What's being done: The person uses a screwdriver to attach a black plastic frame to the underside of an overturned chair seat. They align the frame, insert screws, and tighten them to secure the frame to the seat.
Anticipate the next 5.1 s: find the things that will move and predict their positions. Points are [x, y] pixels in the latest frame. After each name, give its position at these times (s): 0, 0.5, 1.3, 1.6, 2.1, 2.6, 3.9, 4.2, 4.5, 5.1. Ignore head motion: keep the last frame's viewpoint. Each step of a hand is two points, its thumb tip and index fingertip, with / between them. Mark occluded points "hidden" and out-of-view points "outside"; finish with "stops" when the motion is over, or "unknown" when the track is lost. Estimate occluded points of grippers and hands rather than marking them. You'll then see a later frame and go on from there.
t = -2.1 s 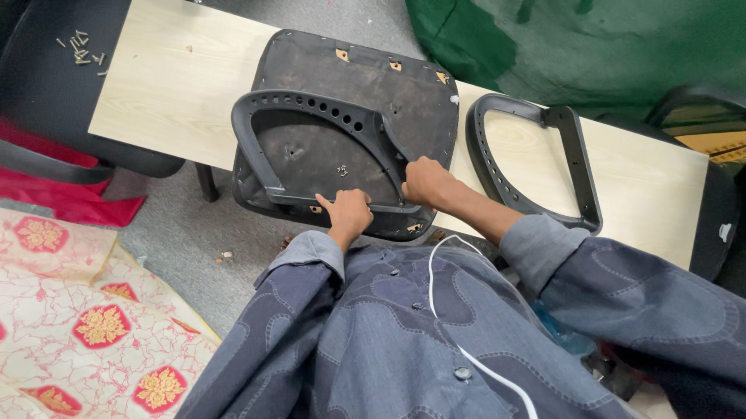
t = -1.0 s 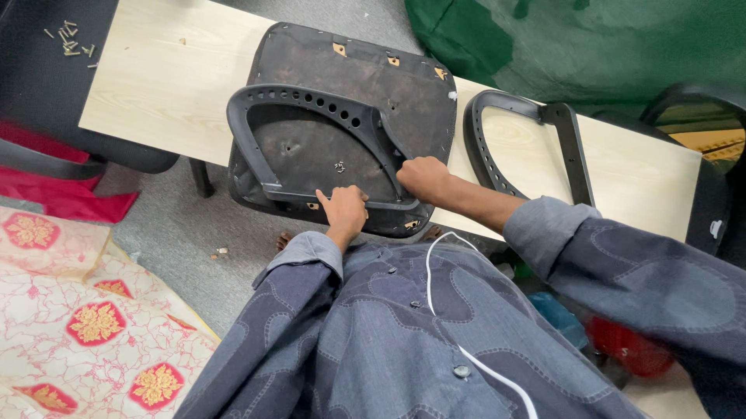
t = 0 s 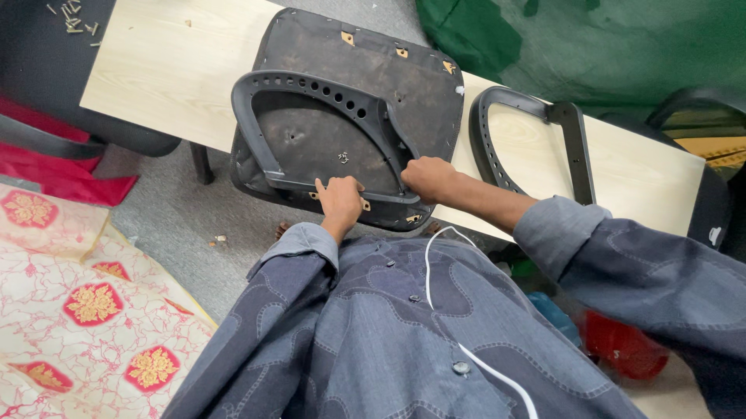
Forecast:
right hand: [426, 192]/[421, 188] [411, 179]/[431, 194] [426, 186]/[419, 180] [423, 188]/[419, 178] [418, 189]/[422, 183] [425, 197]/[419, 186] [422, 185]/[435, 193] [428, 183]/[423, 173] [418, 188]/[410, 177] [430, 194]/[425, 184]

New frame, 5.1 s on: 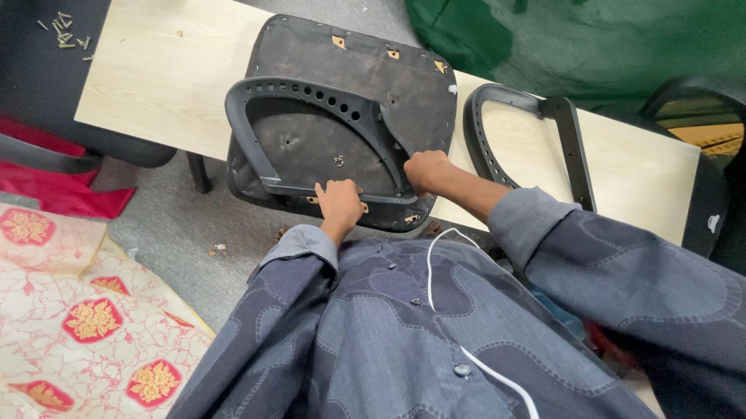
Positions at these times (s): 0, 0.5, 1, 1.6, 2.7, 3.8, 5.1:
red-handled screwdriver: hidden [422, 196] hidden hidden hidden [398, 191] [388, 196]
left hand: [359, 204]/[359, 192] [355, 200]/[360, 192] [355, 199]/[360, 191] [357, 202]/[359, 192] [354, 201]/[358, 193] [404, 184]/[394, 179] [381, 193]/[395, 193]
right hand: [428, 192]/[423, 182] [414, 190]/[422, 197] [418, 190]/[417, 178] [413, 188]/[420, 187] [416, 194]/[421, 195] [408, 192]/[399, 183] [413, 165]/[418, 155]

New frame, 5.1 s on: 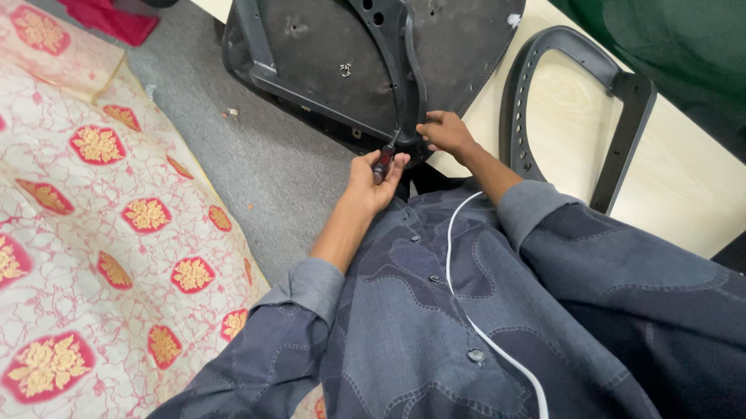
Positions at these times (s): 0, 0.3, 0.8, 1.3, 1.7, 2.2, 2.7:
red-handled screwdriver: [385, 157] [393, 155] [400, 151] [408, 146] [397, 147] stops
left hand: [378, 153]/[392, 156] [390, 149]/[392, 152] [410, 157]/[405, 152] [401, 131]/[409, 140] [388, 143]/[397, 140] [411, 156]/[406, 155] [397, 146]/[400, 151]

